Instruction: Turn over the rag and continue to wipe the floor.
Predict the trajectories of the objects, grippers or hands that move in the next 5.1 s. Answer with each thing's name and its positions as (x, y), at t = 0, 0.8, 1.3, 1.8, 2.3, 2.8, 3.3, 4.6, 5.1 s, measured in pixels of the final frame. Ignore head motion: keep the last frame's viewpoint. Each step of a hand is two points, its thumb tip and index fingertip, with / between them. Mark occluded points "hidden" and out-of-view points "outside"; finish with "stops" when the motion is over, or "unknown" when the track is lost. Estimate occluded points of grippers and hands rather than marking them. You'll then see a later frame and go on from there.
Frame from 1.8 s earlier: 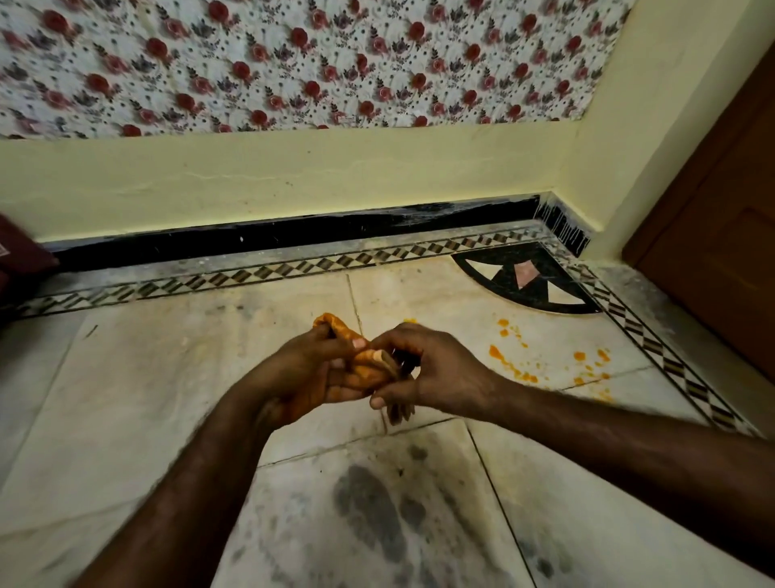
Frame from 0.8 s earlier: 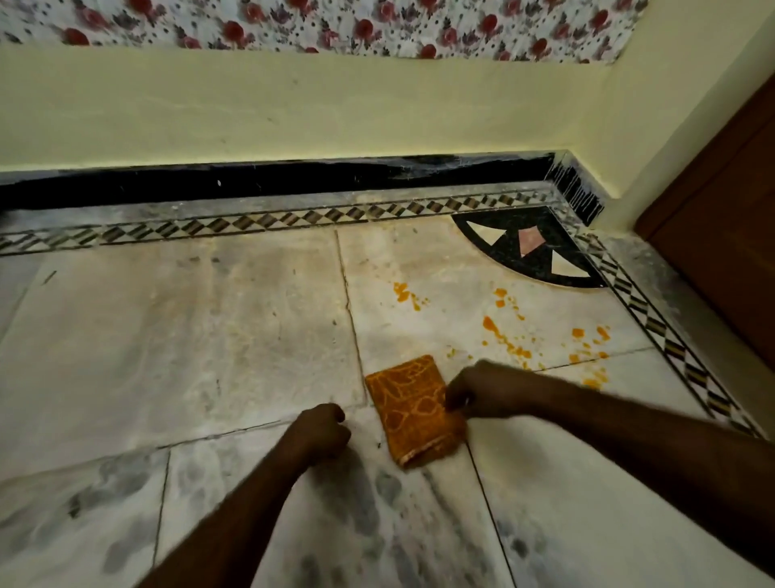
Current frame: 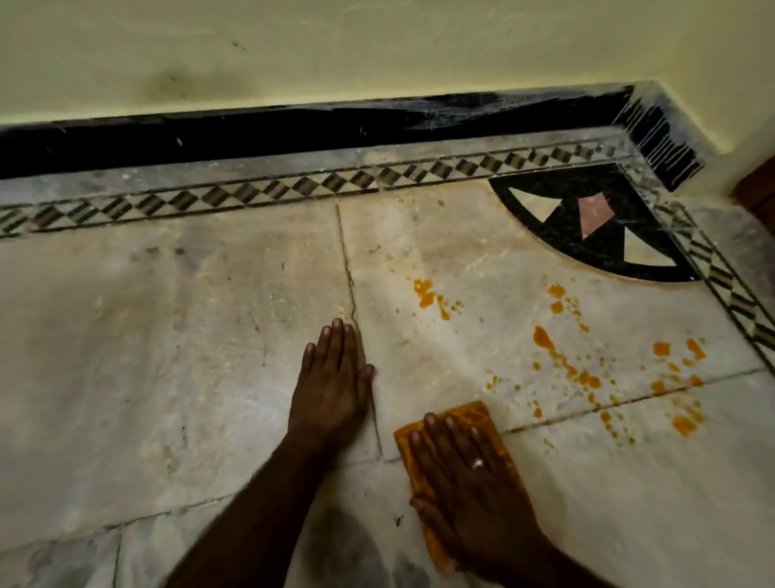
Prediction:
orange patterned rag: (463, 479) (440, 410) (445, 399) (472, 338) (415, 287) (408, 332) (469, 396) (554, 483) (639, 516)
left hand: (367, 366)/(347, 328) (359, 368)/(344, 333) (357, 366)/(343, 332) (356, 367)/(341, 334) (356, 368)/(342, 335) (356, 368)/(343, 336) (358, 365)/(343, 331) (489, 391)/(472, 350) (540, 383)/(522, 344)
right hand: (421, 491)/(422, 432) (408, 415)/(406, 367) (411, 402)/(411, 356) (445, 334)/(454, 296) (388, 286)/(389, 253) (378, 334)/(376, 294) (435, 394)/(444, 347) (513, 476)/(519, 423) (598, 498)/(615, 448)

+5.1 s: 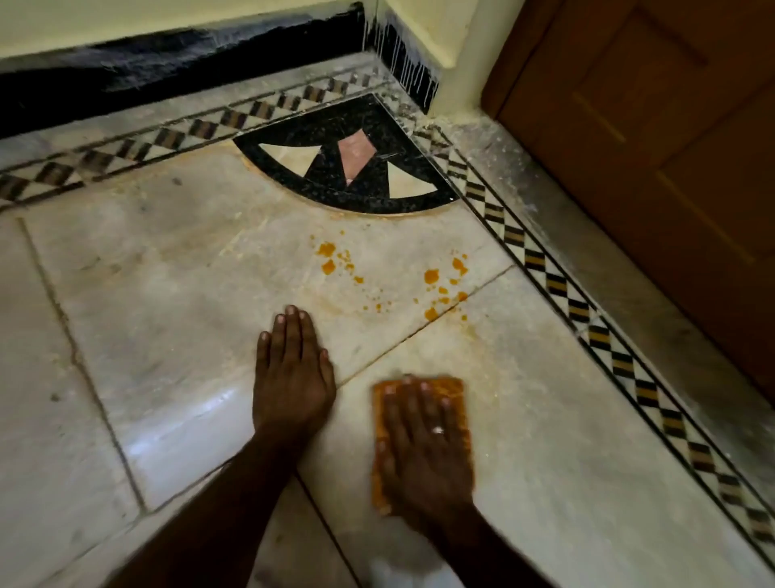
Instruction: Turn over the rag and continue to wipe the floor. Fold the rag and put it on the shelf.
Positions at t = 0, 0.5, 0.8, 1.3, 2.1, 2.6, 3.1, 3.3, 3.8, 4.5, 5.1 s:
orange patterned rag: (421, 443) (480, 390) (424, 350) (423, 385) (450, 285) (446, 255) (391, 310) (413, 256) (335, 267) (328, 220) (362, 314)
left hand: (319, 353)/(298, 319) (315, 341)/(287, 311) (319, 336)/(285, 306) (321, 335)/(292, 306) (331, 317)/(303, 287) (330, 315)/(302, 288) (325, 315)/(297, 288) (324, 314)/(295, 288) (308, 320)/(278, 295) (317, 313)/(281, 288) (295, 303)/(274, 286)
right hand: (388, 441)/(397, 389) (453, 383)/(471, 343) (394, 349)/(398, 304) (388, 384)/(392, 334) (421, 279)/(427, 244) (420, 244)/(427, 212) (361, 313)/(362, 272) (386, 250)/(391, 219) (313, 273)/(293, 244) (298, 220)/(288, 189) (326, 315)/(330, 276)

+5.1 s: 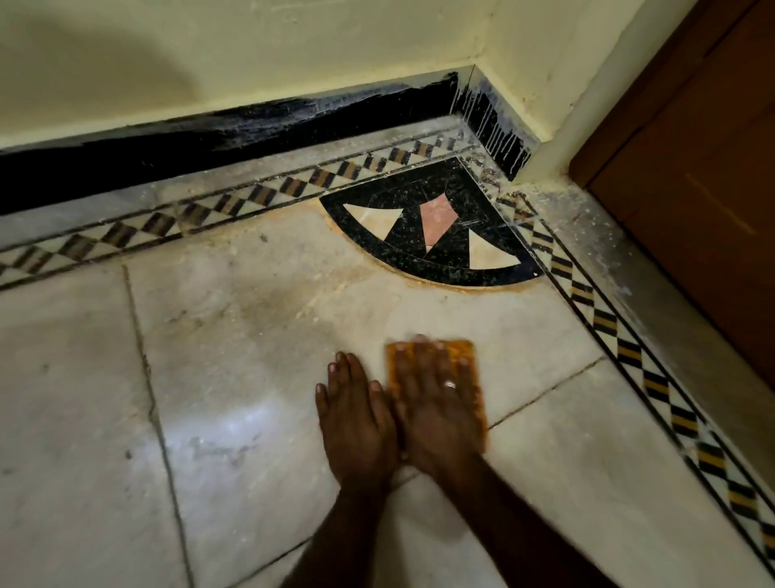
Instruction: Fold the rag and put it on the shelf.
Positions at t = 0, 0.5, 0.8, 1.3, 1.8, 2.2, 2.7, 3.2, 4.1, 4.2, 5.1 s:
orange patterned rag: (436, 399) (311, 474) (309, 471) (283, 467) (228, 462) (231, 468) (226, 436) (226, 426) (155, 394) (151, 408) hidden
left hand: (369, 383)/(347, 357) (233, 456)/(232, 448) (284, 463)/(284, 469) (236, 464)/(212, 425) (186, 480)/(153, 446) (180, 464)/(168, 483) (145, 409)/(154, 392) (130, 379)/(148, 377) (91, 402)/(80, 380) (82, 396)/(53, 379) unknown
right hand: (397, 396)/(404, 351) (275, 485)/(267, 423) (326, 435)/(351, 403) (311, 444)/(320, 407) (260, 439)/(263, 406) (256, 436)/(283, 431) (282, 377)/(273, 364) (241, 373)/(264, 335) (210, 348)/(213, 309) (206, 362)/(208, 299) unknown

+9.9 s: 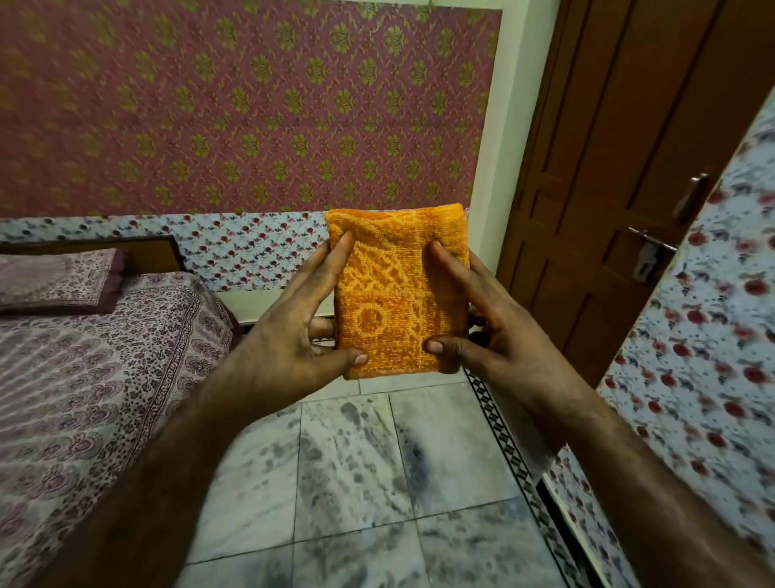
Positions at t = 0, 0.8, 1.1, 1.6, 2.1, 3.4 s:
orange patterned rag: (400, 291) (551, 370) (731, 455) outside outside outside
left hand: (366, 357)/(348, 233) (506, 437)/(506, 293) (658, 497)/(690, 365) outside outside outside
right hand: (430, 340)/(439, 242) (578, 433)/(616, 322) (750, 526)/outside outside outside outside

